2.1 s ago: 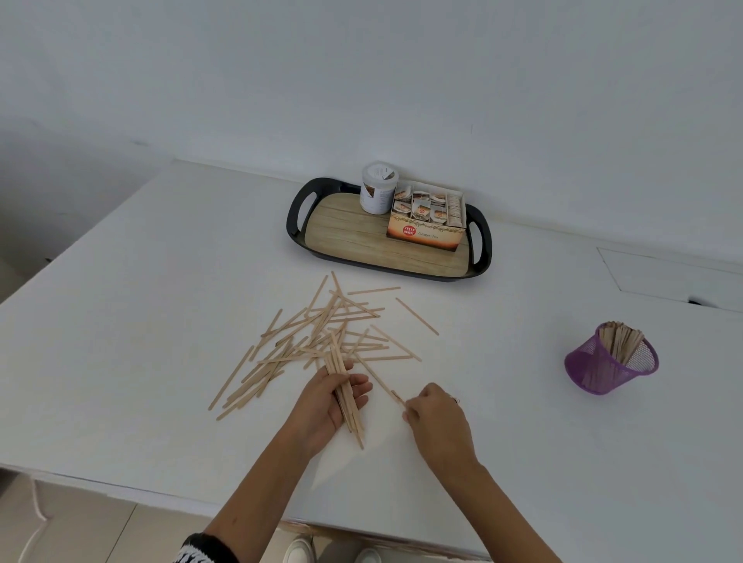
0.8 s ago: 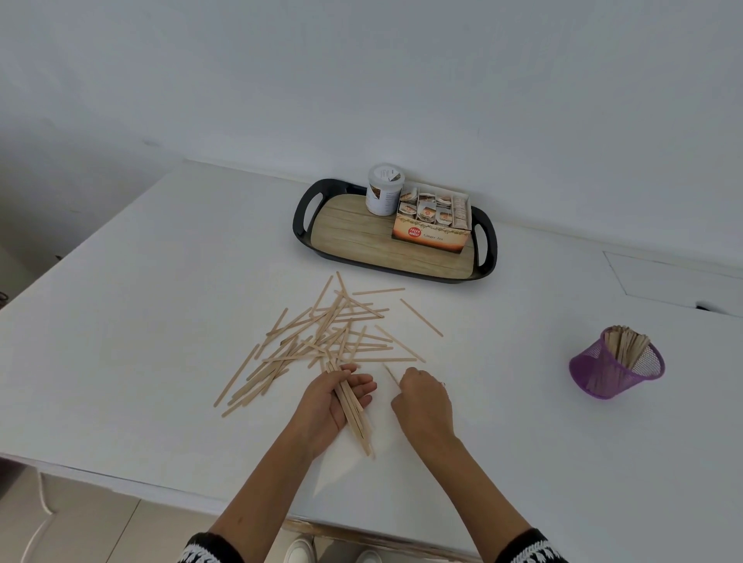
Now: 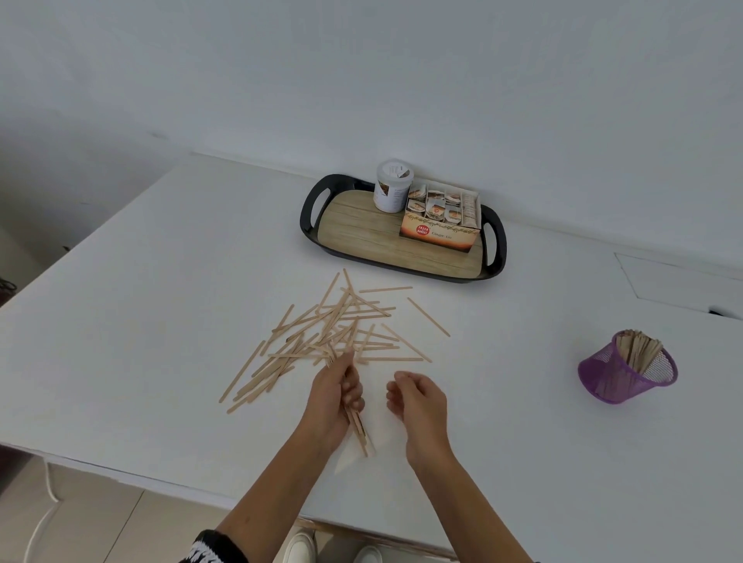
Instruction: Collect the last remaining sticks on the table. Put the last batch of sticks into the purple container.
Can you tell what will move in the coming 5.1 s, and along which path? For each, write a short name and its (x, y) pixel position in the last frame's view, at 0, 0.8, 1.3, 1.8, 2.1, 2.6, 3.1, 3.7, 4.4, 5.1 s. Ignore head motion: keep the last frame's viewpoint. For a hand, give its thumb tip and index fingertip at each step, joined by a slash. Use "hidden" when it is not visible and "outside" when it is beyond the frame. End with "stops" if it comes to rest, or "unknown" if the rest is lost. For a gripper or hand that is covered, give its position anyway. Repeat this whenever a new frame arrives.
bundle of wooden sticks: (349, 402) (364, 367) (345, 367) (415, 362) (568, 337) (685, 360) (651, 360) hidden hidden hidden
handful of wooden sticks: (269, 370) (269, 370) (269, 370) (269, 370) (269, 370) (269, 370) (269, 370) (269, 370) (270, 358) (251, 345)
left hand: (356, 350)/(351, 372) (352, 337)/(367, 334) (346, 317)/(352, 363) (416, 325)/(451, 343) (524, 375)/(497, 337) (505, 385)/(488, 358) (496, 383)/(488, 359) (467, 403)/(480, 387) (286, 375)/(271, 342) (230, 384)/(237, 366)
right hand: (398, 380)/(393, 380) (367, 354)/(370, 375) (369, 369)/(347, 367) (447, 383)/(448, 372) (595, 350)/(595, 339) (714, 335)/(684, 330) (680, 340)/(658, 329) (530, 364)/(521, 355) (393, 374)/(403, 359) (396, 376)/(405, 364)

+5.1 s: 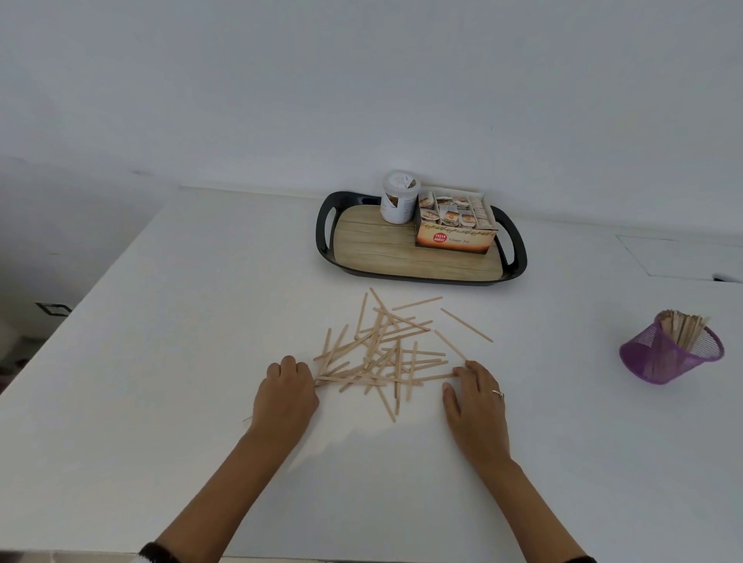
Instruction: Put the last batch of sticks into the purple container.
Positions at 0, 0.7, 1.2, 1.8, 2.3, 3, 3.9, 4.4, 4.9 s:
handful of wooden sticks: (300, 384) (296, 382) (305, 362) (317, 365) (310, 367) stops
thick bundle of wooden sticks: (396, 360) (396, 360) (396, 360) (396, 360) (394, 360) (395, 349) (413, 313) (420, 340) (402, 343)
left hand: (286, 431)/(294, 412) (295, 375)/(304, 370) (311, 366)/(320, 364) (327, 353)/(320, 373) (320, 354)/(312, 374) (317, 354)/(311, 374) stops
right hand: (453, 392)/(458, 378) (452, 391)/(457, 378) (453, 390)/(456, 377) (411, 391)/(430, 355) (412, 404)/(373, 342) (395, 360)/(383, 354) (416, 320)/(399, 318) (403, 320)/(411, 357) (386, 322)/(386, 342)

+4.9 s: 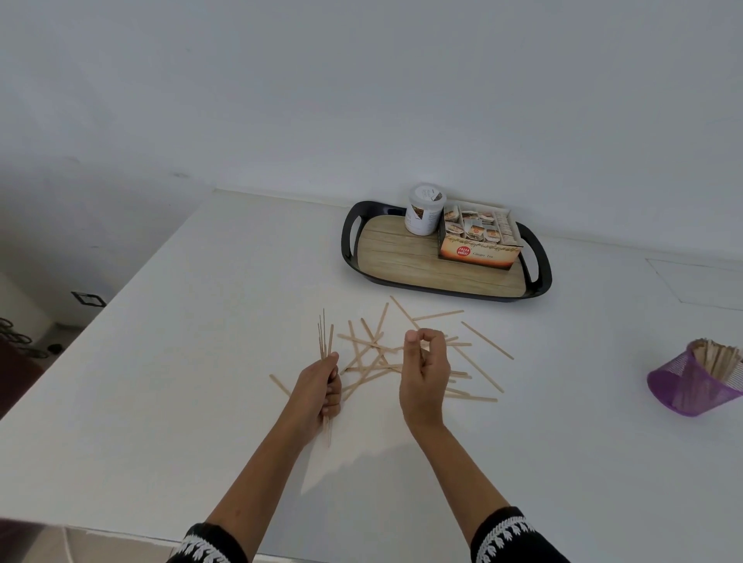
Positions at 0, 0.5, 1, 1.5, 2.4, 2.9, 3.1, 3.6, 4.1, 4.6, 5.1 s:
handful of wooden sticks: (327, 371) (327, 372) (366, 393) (351, 402) hidden hidden hidden hidden hidden hidden hidden
thick bundle of wooden sticks: (424, 354) (407, 362) (388, 356) (435, 363) (408, 385) (423, 381) (416, 383) (413, 378) (413, 384) (428, 399) (448, 411)
single wooden stick: (287, 391) (287, 391) (287, 391) (287, 391) (287, 391) (287, 391) (287, 391) (296, 405) (319, 404) hidden hidden
left hand: (335, 359)/(326, 378) (341, 356)/(332, 379) (367, 353)/(372, 401) (366, 360)/(363, 385) (360, 337)/(363, 337) (292, 390)/(279, 374) (293, 389)/(280, 372) (304, 402)/(280, 406) (286, 401)/(294, 400) (402, 383)/(394, 363) (382, 373)/(372, 327)
right hand: (410, 331)/(408, 351) (391, 352)/(400, 378) (373, 340)/(368, 368) (425, 331)/(421, 348) (404, 345)/(400, 365) (405, 353)/(423, 390) (399, 360)/(417, 397) (391, 368)/(411, 392) (389, 373)/(401, 401) (421, 369)/(413, 395) (445, 373)/(443, 402)

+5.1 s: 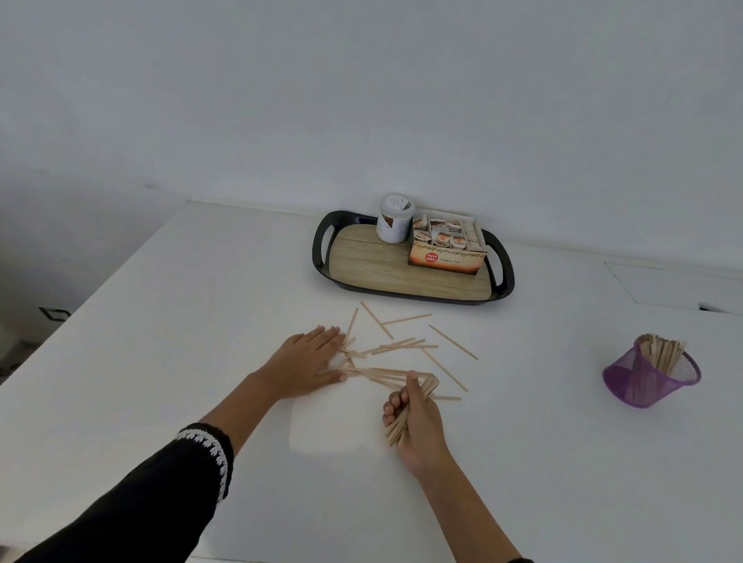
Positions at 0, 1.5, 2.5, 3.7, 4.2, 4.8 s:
thick bundle of wooden sticks: (411, 410) (411, 411) (413, 411) (542, 361) (543, 375) (545, 378)
left hand: (347, 375)/(340, 331) (338, 375)/(334, 328) (331, 366)/(329, 369) (440, 410)/(442, 391) (456, 409)/(450, 392) (461, 408)/(459, 392)
right hand: (408, 373)/(405, 401) (407, 374)/(401, 401) (410, 375)/(402, 395) (527, 339)/(542, 370) (529, 353)/(555, 385) (531, 353)/(555, 383)

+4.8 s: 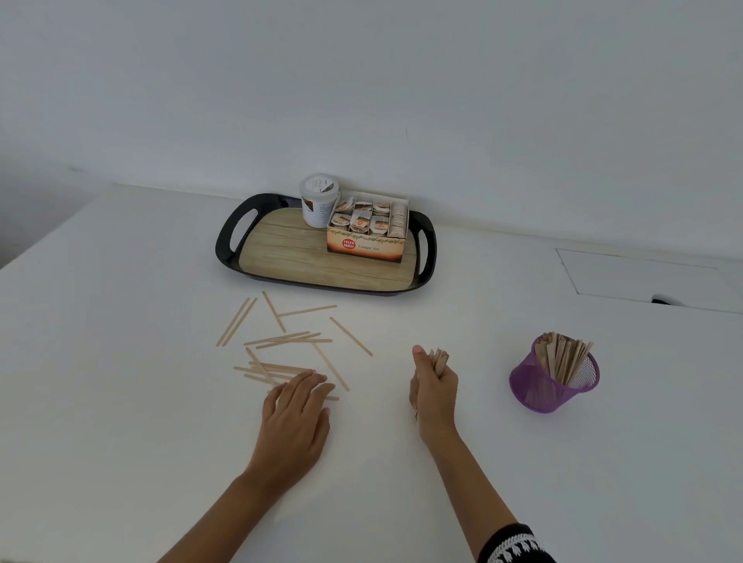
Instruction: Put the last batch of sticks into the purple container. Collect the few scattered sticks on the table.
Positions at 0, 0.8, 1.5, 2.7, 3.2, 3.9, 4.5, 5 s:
thick bundle of wooden sticks: (432, 378) (468, 385) (497, 388) (568, 360) hidden hidden hidden hidden
slim bundle of wooden sticks: (282, 361) (282, 361) (282, 361) (282, 361) (282, 361) (286, 360) (269, 373) (269, 371)
left hand: (320, 411)/(330, 392) (462, 394)/(458, 413) (487, 398)/(473, 408) (432, 416)/(428, 385) (374, 419)/(396, 410) (243, 330)/(244, 301) (248, 361)/(266, 337) (198, 357)/(200, 336)
right hand: (416, 351)/(431, 386) (462, 359)/(463, 379) (516, 379)/(511, 375) (588, 346)/(573, 324) (471, 348)/(465, 340) (287, 363)/(330, 321) (252, 389)/(277, 353) (250, 380)/(262, 374)

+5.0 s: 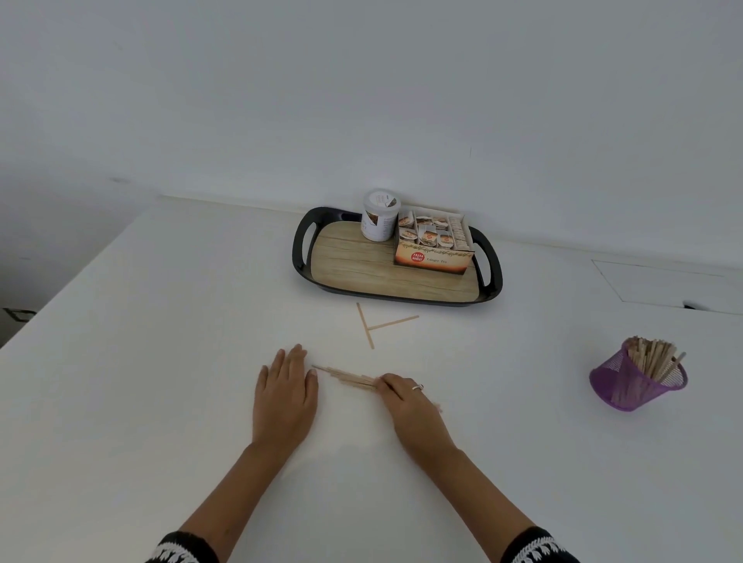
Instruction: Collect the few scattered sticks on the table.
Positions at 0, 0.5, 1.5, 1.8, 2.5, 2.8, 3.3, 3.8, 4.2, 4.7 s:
slim bundle of wooden sticks: (376, 384) (383, 386) (446, 330) (438, 342) (408, 372) (366, 380) (309, 399) (301, 406) stops
pair of wooden sticks: hidden hidden (354, 379) (354, 379) (354, 379) (354, 379) (354, 379) (352, 381) (351, 378) (320, 423)
left hand: (307, 373)/(300, 351) (310, 374)/(302, 347) (310, 374)/(303, 349) (308, 373)/(303, 348) (301, 366)/(302, 345) (345, 357)/(356, 364) (309, 374)/(319, 378) (297, 375)/(311, 383) (300, 379)/(317, 382) (299, 383)/(314, 383)
right hand: (370, 394)/(372, 387) (399, 404)/(390, 377) (428, 311)/(438, 337) (433, 319)/(425, 354) (388, 342)/(391, 361) (361, 330)/(342, 379) (357, 361)/(348, 358) (368, 387)/(356, 377) (358, 386)/(357, 384) (317, 411)/(306, 408)

